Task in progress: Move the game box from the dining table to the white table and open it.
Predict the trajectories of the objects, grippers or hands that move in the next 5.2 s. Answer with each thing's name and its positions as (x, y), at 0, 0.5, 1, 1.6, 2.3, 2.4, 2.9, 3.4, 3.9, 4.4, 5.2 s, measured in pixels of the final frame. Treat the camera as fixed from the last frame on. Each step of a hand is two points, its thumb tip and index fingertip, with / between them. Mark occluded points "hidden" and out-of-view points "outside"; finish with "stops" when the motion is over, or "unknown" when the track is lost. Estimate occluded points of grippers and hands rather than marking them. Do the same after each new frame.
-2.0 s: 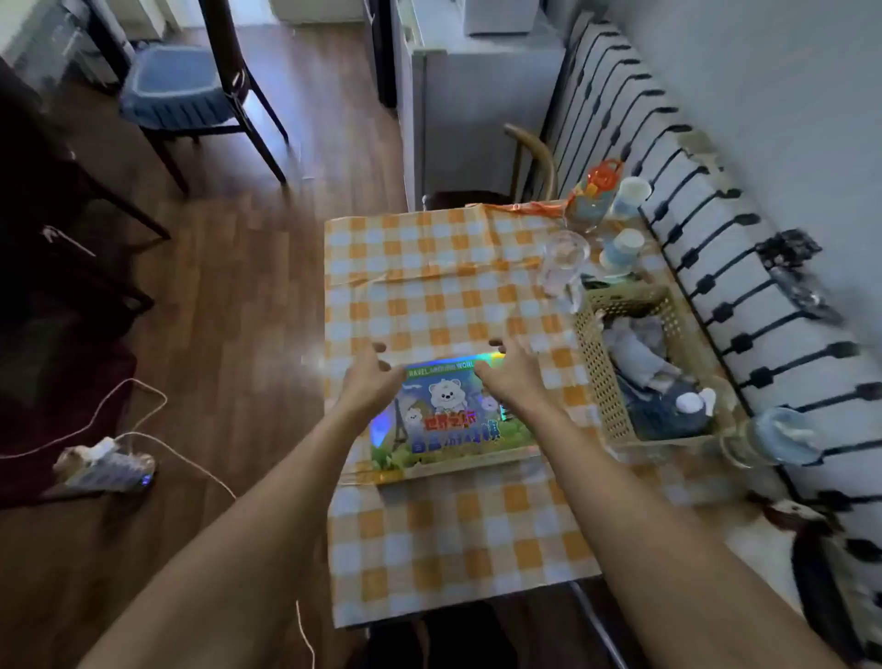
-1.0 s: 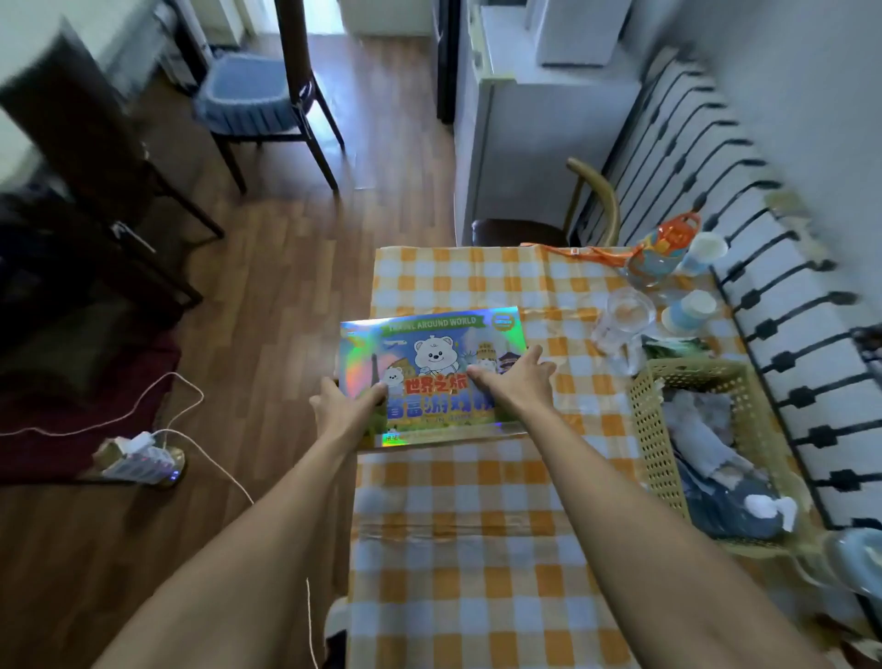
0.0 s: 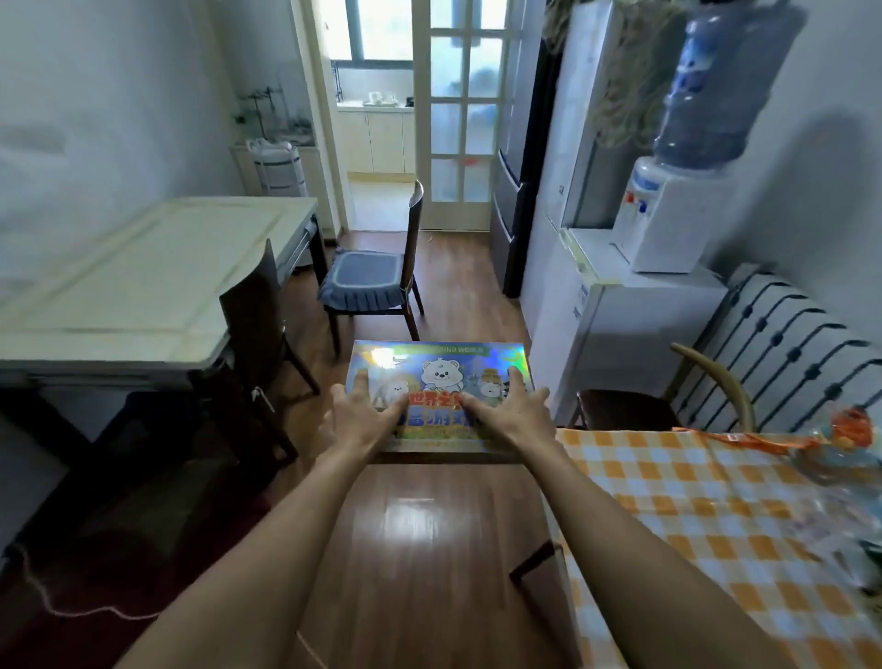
colorful cardboard game box: (440, 397) (388, 289) (357, 232) (316, 186) (260, 169) (253, 168) (229, 180) (227, 212) (227, 217) (251, 216) (249, 216)
left hand: (406, 390)/(364, 369) (364, 285)/(327, 277) (338, 228)/(307, 227) (301, 184)/(282, 185) (248, 169)/(232, 171) (243, 170)/(228, 172) (220, 181)/(205, 185) (221, 214)/(207, 221) (228, 214)/(216, 214) (250, 214)/(244, 216) (248, 215)/(243, 215)
right hand: (458, 392)/(512, 368) (403, 280)/(436, 266) (369, 222)/(392, 218) (326, 176)/(342, 175) (268, 158)/(275, 155) (262, 158)/(268, 156) (236, 171)/(239, 170) (229, 203)/(231, 201) (231, 208)/(223, 208) (254, 207)/(249, 209) (258, 201)/(253, 202)

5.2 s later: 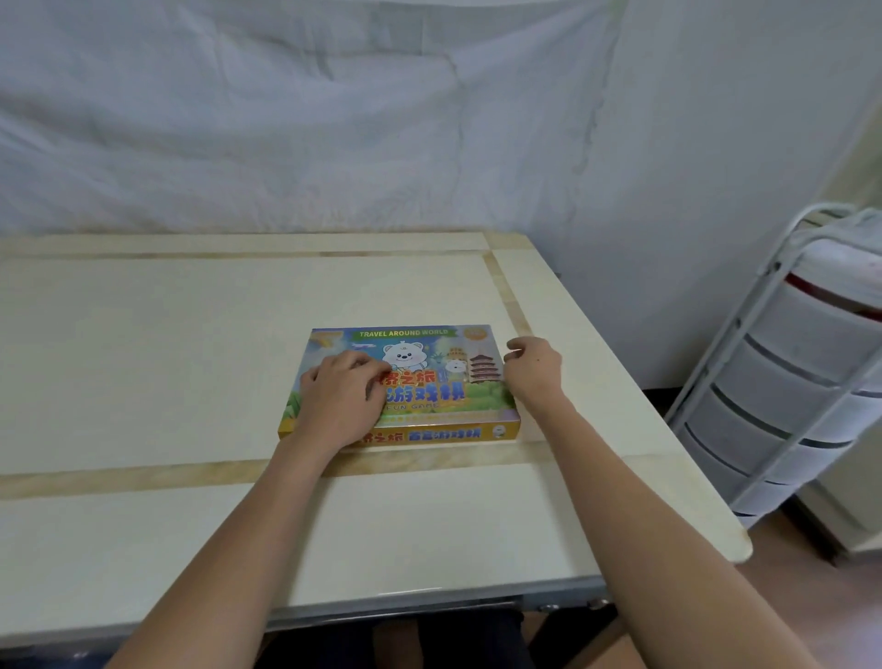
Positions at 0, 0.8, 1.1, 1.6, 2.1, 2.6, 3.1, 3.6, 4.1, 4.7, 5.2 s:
colorful cardboard game box: (402, 381) (396, 366) (386, 365) (385, 363) (377, 362) (373, 359) (320, 366) (307, 358) (255, 367) (151, 491) (151, 491)
white plastic game tray: hidden hidden hidden hidden hidden hidden (466, 416) (469, 416) (466, 381) (473, 382) (481, 360)
foldable paper game board: hidden hidden hidden hidden hidden hidden (458, 362) (462, 362) (479, 363) (479, 362) (486, 336)
left hand: (379, 378)/(388, 363) (423, 374)/(400, 352) (415, 373)/(393, 352) (412, 371)/(390, 348) (403, 373)/(385, 354) (408, 376)/(395, 349) (349, 379)/(337, 353) (398, 391)/(390, 350) (353, 397)/(344, 358) (377, 337)/(364, 326) (425, 335)/(402, 319)
right hand: (512, 361)/(508, 351) (500, 367)/(491, 358) (509, 365)/(503, 368) (481, 367)/(494, 363) (475, 375)/(473, 376) (461, 371)/(455, 374) (490, 361)/(489, 364) (498, 348)/(514, 357) (545, 349)/(555, 355) (540, 343)/(551, 362) (540, 325)/(557, 335)

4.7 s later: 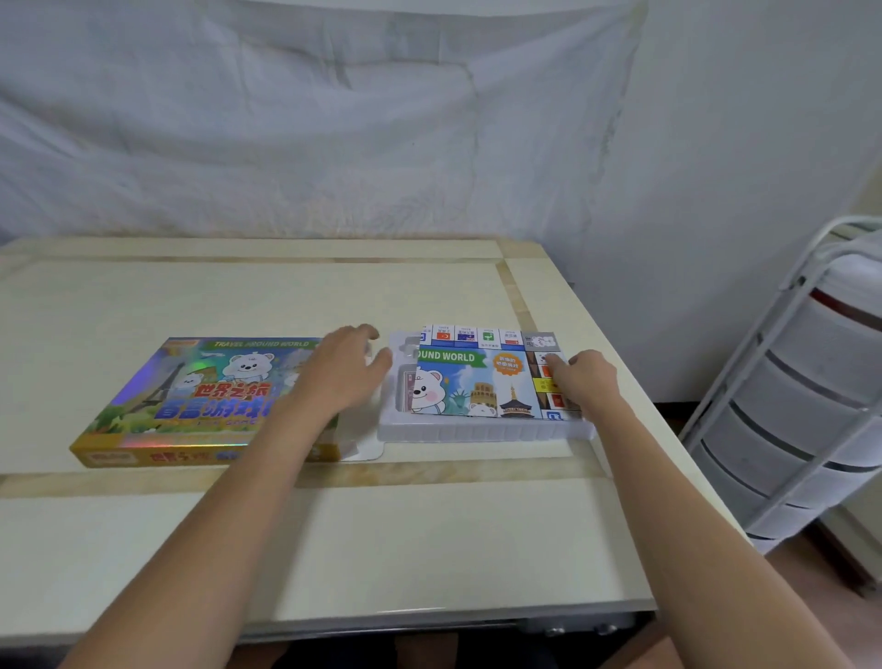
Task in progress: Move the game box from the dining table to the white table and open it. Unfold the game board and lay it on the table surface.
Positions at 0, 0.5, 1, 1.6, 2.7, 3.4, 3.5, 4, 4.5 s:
white plastic game tray: (482, 393) (490, 372) (302, 365) (247, 391) (172, 414) stops
foldable paper game board: (489, 374) (496, 348) (314, 341) (259, 366) (276, 359) (497, 377) (499, 375) (529, 365) (493, 357)
left hand: (386, 347)/(374, 335) (435, 345)/(412, 328) (231, 345)/(212, 319) (182, 369)/(153, 360) (199, 336)/(173, 335) (430, 350)/(423, 349) (436, 350)/(425, 331) (466, 347)/(460, 332) (488, 308)/(479, 306)
right hand: (552, 356)/(563, 375) (552, 338)/(570, 349) (372, 331)/(390, 342) (305, 358)/(346, 346) (353, 326)/(366, 321) (565, 348)/(571, 338) (576, 345)/(573, 336) (609, 326)/(601, 319) (521, 287)/(518, 288)

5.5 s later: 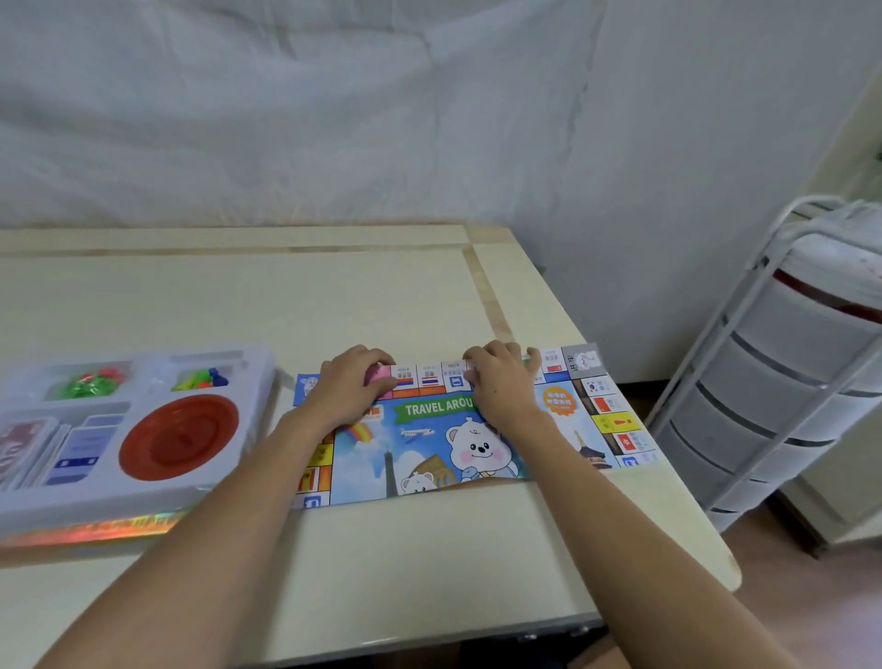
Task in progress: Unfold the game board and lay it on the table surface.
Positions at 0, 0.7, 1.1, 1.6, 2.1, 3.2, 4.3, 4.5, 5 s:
foldable paper game board: (466, 428) (455, 415) (493, 322) (522, 393) (490, 443) (452, 446) (463, 446) (463, 438) (467, 438)
left hand: (395, 376)/(392, 365) (387, 347)/(377, 349) (388, 201)/(407, 214) (378, 149)/(401, 157) (442, 375)/(427, 344) (388, 383)/(367, 351) (347, 331)/(349, 319) (336, 346)/(349, 331) (361, 375)/(370, 362)
right hand: (475, 368)/(468, 360) (496, 342)/(480, 342) (567, 218)/(543, 210) (572, 150)/(545, 158) (491, 325)/(485, 310) (424, 374)/(431, 353) (446, 360)/(447, 338) (436, 376)/(440, 354) (449, 361)/(444, 342)

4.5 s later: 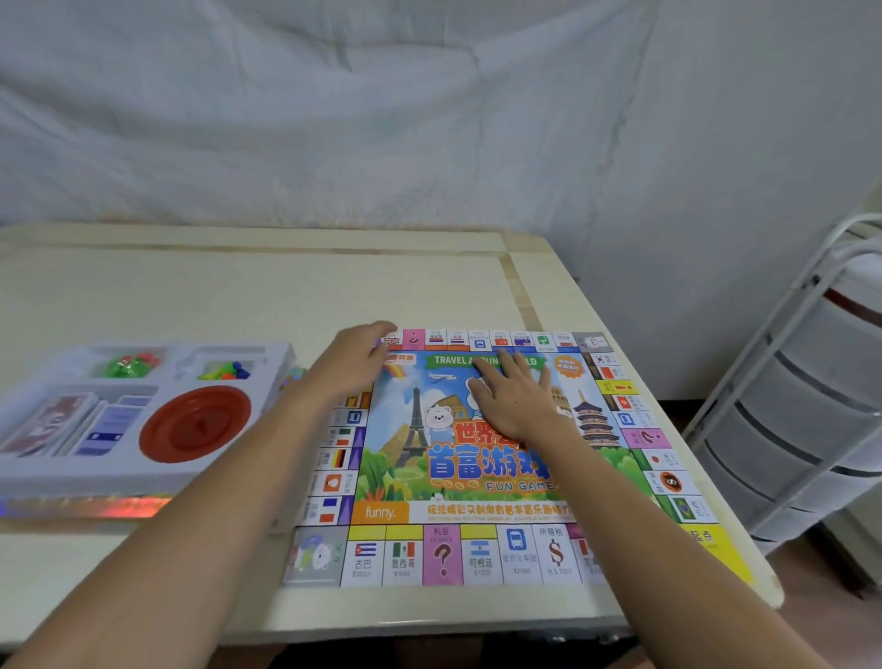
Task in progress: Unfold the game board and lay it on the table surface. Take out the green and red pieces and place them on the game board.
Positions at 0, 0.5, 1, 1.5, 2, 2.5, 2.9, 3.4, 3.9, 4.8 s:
small clear plastic bag: (130, 366) (130, 366) (130, 366) (130, 366) (130, 366) (130, 366) (117, 366) (219, 288) (455, 348) (489, 380)
green and red game pieces: (130, 366) (130, 366) (130, 366) (130, 366) (130, 366) (130, 366) (114, 369) (211, 291) (319, 330) (484, 389)
left hand: (380, 342)/(393, 329) (402, 371)/(411, 360) (399, 411)/(400, 387) (426, 401)/(417, 367) (335, 343)/(338, 329) (66, 358)/(90, 345) (65, 361)/(90, 353) (198, 303)/(198, 291) (431, 328)/(423, 321) (476, 363)/(482, 376)
right hand: (474, 376)/(478, 356) (488, 363)/(483, 345) (448, 386)/(450, 364) (482, 387)/(485, 365) (414, 350)/(407, 335) (206, 340)/(191, 330) (131, 349)/(134, 354) (230, 286)/(249, 265) (473, 341)/(470, 333) (508, 370)/(509, 361)

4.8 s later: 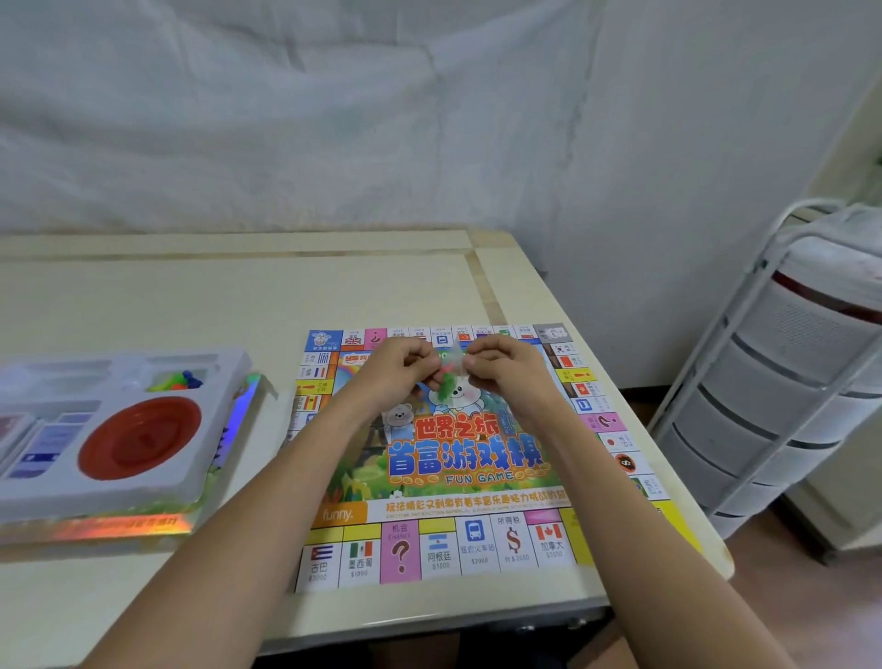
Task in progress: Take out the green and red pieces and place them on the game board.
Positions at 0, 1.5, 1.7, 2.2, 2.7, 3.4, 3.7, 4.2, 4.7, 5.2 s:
small clear plastic bag: (449, 375) (502, 323) (510, 318) (514, 339) (526, 329) (529, 322) (529, 323) (528, 320) (513, 308) (448, 292)
green and red game pieces: (445, 385) (502, 318) (507, 313) (515, 332) (533, 325) (545, 336) (547, 339) stops
left hand: (436, 360)/(442, 371) (487, 317)/(484, 323) (492, 318)/(494, 322) (501, 326)/(501, 325) (517, 315)/(516, 311) (522, 299)/(525, 301) (521, 301)/(524, 302) (518, 303)/(522, 303) (493, 293)/(499, 295) (424, 289)/(428, 290)
right hand: (467, 364)/(467, 356) (519, 331)/(503, 316) (539, 324)/(518, 316) (573, 317)/(539, 317) (563, 313)/(526, 318) (564, 315)/(526, 319) (562, 317)/(528, 321) (561, 318)/(526, 323) (553, 316)/(523, 330) (476, 302)/(473, 307)

